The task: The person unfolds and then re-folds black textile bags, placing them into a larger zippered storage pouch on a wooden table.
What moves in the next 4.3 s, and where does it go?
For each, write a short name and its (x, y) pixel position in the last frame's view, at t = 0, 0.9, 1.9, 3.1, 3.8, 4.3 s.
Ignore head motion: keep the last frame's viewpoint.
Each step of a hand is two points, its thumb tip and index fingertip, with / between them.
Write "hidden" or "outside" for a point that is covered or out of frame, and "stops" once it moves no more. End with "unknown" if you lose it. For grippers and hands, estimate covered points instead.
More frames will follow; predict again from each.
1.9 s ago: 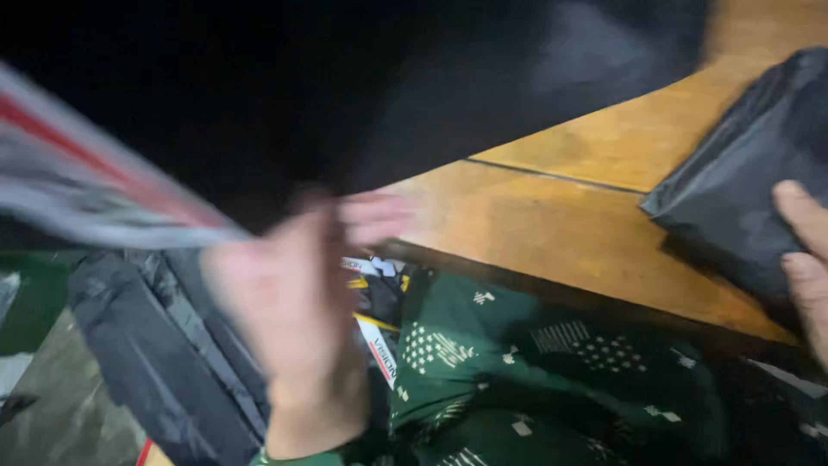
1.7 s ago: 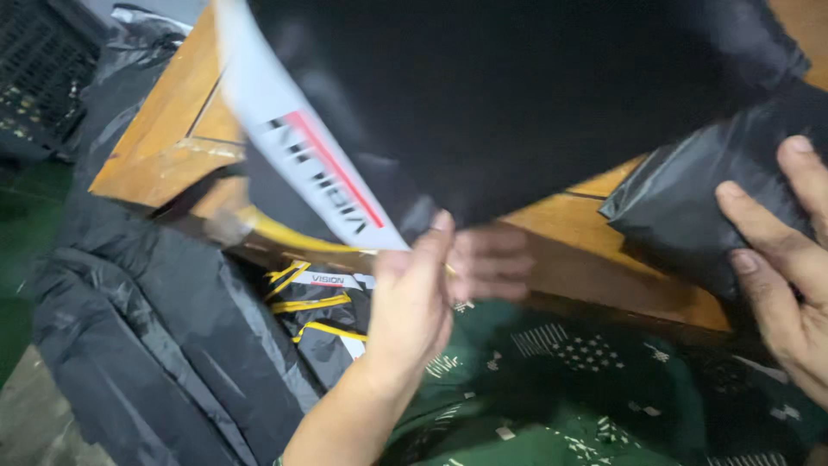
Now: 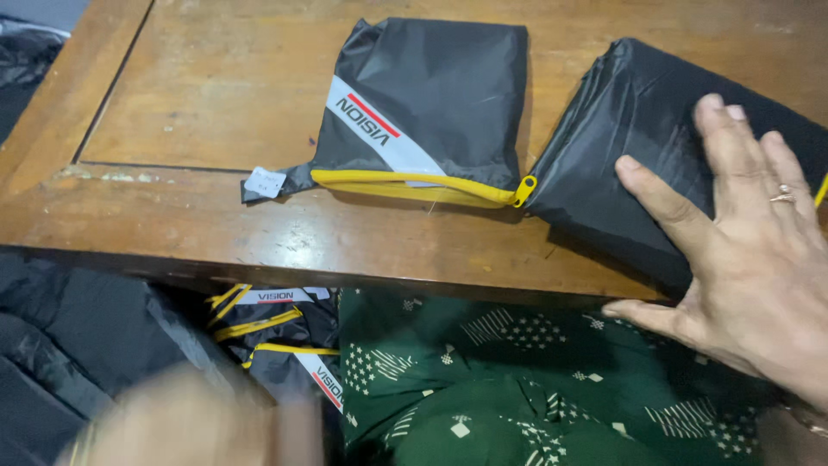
black VISION pouch with yellow zipper: (424, 110) (441, 84) (495, 85) (518, 89) (477, 87) (465, 70)
folded black fabric with yellow stripe: (679, 162) (679, 162) (714, 238) (706, 195) (679, 184) (741, 151)
left hand: (316, 377)/(300, 329) (394, 143)/(392, 111) (531, 116)/(526, 119) (569, 181)/(625, 110) (510, 233)/(483, 165) (481, 170)/(497, 139)
right hand: (616, 326)/(627, 170) (750, 312)/(773, 180) (775, 391)/(820, 274) (655, 312)/(638, 213) (656, 269)/(590, 208) (795, 236)/(796, 126)

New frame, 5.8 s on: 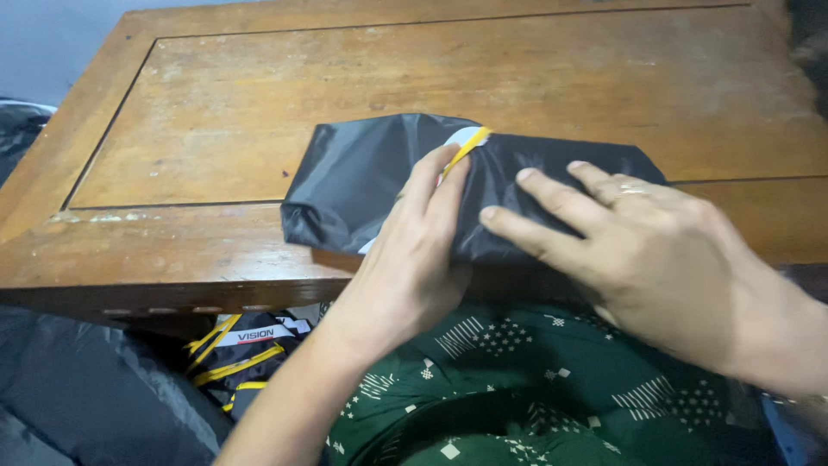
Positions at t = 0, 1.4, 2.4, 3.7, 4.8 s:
black VISION pouch with yellow zipper: (373, 179) (312, 190) (315, 189) (314, 194) (300, 112)
folded black fabric with yellow stripe: (550, 201) (480, 195) (482, 191) (492, 192) (491, 140)
left hand: (444, 271)/(470, 166) (375, 285)/(364, 277) (383, 272)/(377, 277) (416, 289)/(382, 286) (415, 196)/(385, 164)
right hand: (566, 271)/(498, 227) (444, 249)/(415, 240) (449, 250)/(421, 241) (454, 231)/(426, 242) (483, 171)/(461, 150)

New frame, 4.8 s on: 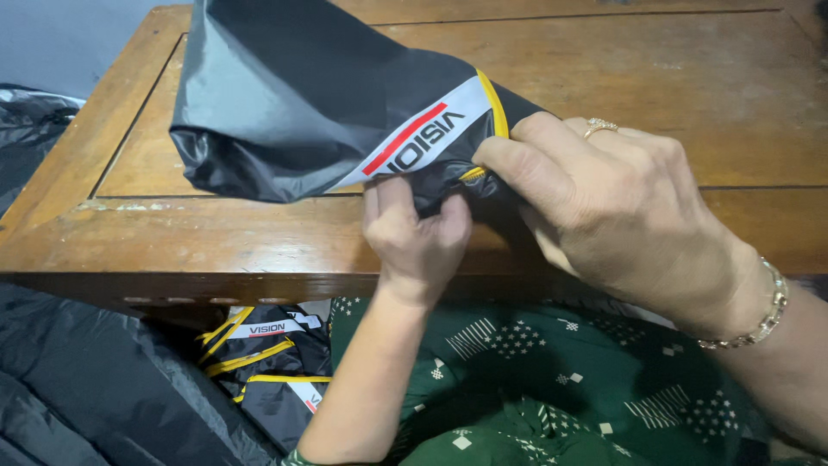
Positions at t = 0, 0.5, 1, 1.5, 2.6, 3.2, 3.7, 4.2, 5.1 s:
black VISION pouch with yellow zipper: (330, 110) (346, 134) (347, 112) (375, 102) (559, 51) (601, 62) (571, 69) (502, 81) (482, 91)
folded black fabric with yellow stripe: (524, 142) (517, 135) (521, 149) (499, 150) (567, 181) (555, 211) (562, 205) (562, 192) (586, 184)
left hand: (439, 197)/(411, 164) (454, 195)/(428, 179) (426, 197)/(416, 172) (440, 178)/(415, 167) (481, 138)/(480, 126) (487, 173)/(455, 117) (534, 166)/(488, 136) (505, 145)/(482, 168) (511, 147)/(508, 161)
right hand: (514, 173)/(493, 152) (522, 166)/(487, 141) (444, 171)/(445, 167) (460, 239)/(465, 163) (615, 108)/(674, 37) (698, 147)/(708, 89) (678, 123)/(670, 140) (610, 130)/(640, 94) (566, 229)/(584, 164)

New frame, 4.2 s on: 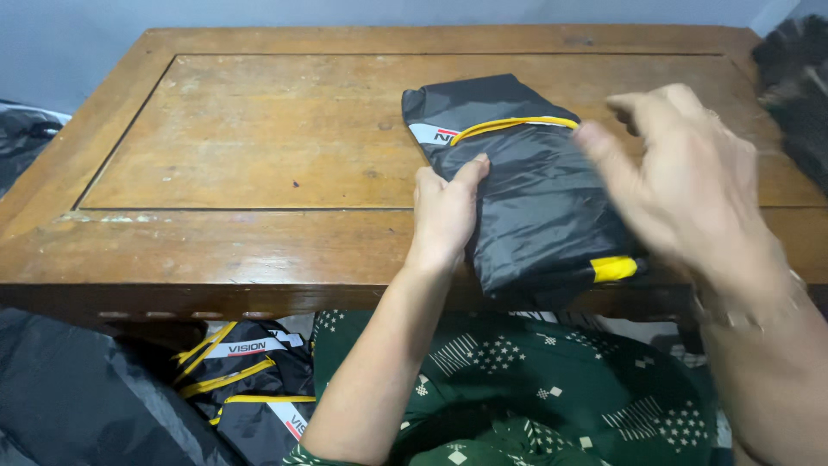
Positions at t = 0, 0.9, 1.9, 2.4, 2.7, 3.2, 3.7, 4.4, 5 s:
black VISION pouch with yellow zipper: (481, 106) (461, 115) (457, 116) (346, 121) (348, 133) stops
folded black fabric with yellow stripe: (537, 207) (557, 198) (628, 185) (652, 163) (640, 158) (603, 181) (551, 229) (581, 207) (438, 252)
left hand: (484, 163)/(463, 184) (490, 166)/(487, 178) (463, 160)/(449, 125) (297, 178)/(291, 164) (428, 197)/(400, 129) (533, 121)/(455, 109) (454, 249)/(394, 201) (468, 283)/(379, 208) (384, 316)/(336, 309)
right hand: (577, 151)/(602, 120) (541, 240)/(555, 181) (651, 187)/(590, 104) (709, 135)/(685, 72) (681, 131)/(660, 59) (692, 152)/(650, 55) (734, 124)/(703, 160) (695, 138)/(716, 50) (614, 318)/(629, 156)

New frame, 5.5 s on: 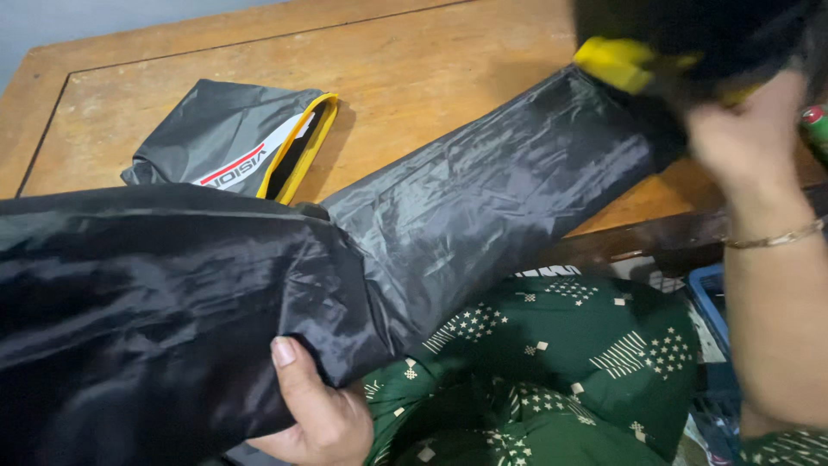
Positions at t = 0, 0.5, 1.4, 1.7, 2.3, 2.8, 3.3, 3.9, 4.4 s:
folded black fabric with yellow stripe: (369, 252) (399, 196) (442, 170) (373, 144) (370, 158) (387, 169) (399, 175) (465, 168) (492, 172)
left hand: (283, 349)/(257, 360) (221, 214)/(93, 267) (646, 199)/(633, 143) (644, 207)/(622, 140) (648, 300)/(661, 272) (454, 174)/(412, 77) (409, 158)/(385, 122) (479, 168)/(433, 125) (447, 226)/(465, 166)
right hand: (675, 88)/(692, 64) outside (822, 51)/(817, 84) (544, 162)/(514, 84) (502, 249)/(427, 159) (446, 284)/(418, 178) (424, 300)/(402, 190) (578, 191)/(535, 168) (404, 354)/(417, 277)

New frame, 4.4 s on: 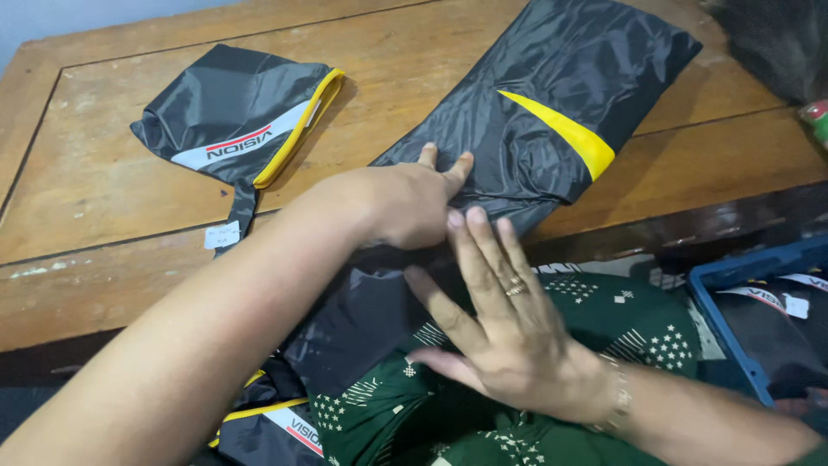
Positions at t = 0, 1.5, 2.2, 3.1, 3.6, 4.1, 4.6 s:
folded black fabric with yellow stripe: (498, 168) (555, 176) (589, 193) (587, 224) (562, 214) (559, 175) (553, 166)
left hand: (452, 223)/(470, 161) (481, 331)/(515, 238) (544, 338)/(502, 209) (514, 344)/(517, 235) (525, 362)/(569, 297) (514, 336)/(524, 244) (497, 210)/(496, 186)
right hand: (407, 354)/(421, 276) (661, 251)/(670, 303) (650, 322)/(696, 258) (766, 316)/(684, 202) (596, 334)/(625, 238) (673, 229)/(620, 224) (629, 298)/(656, 199)

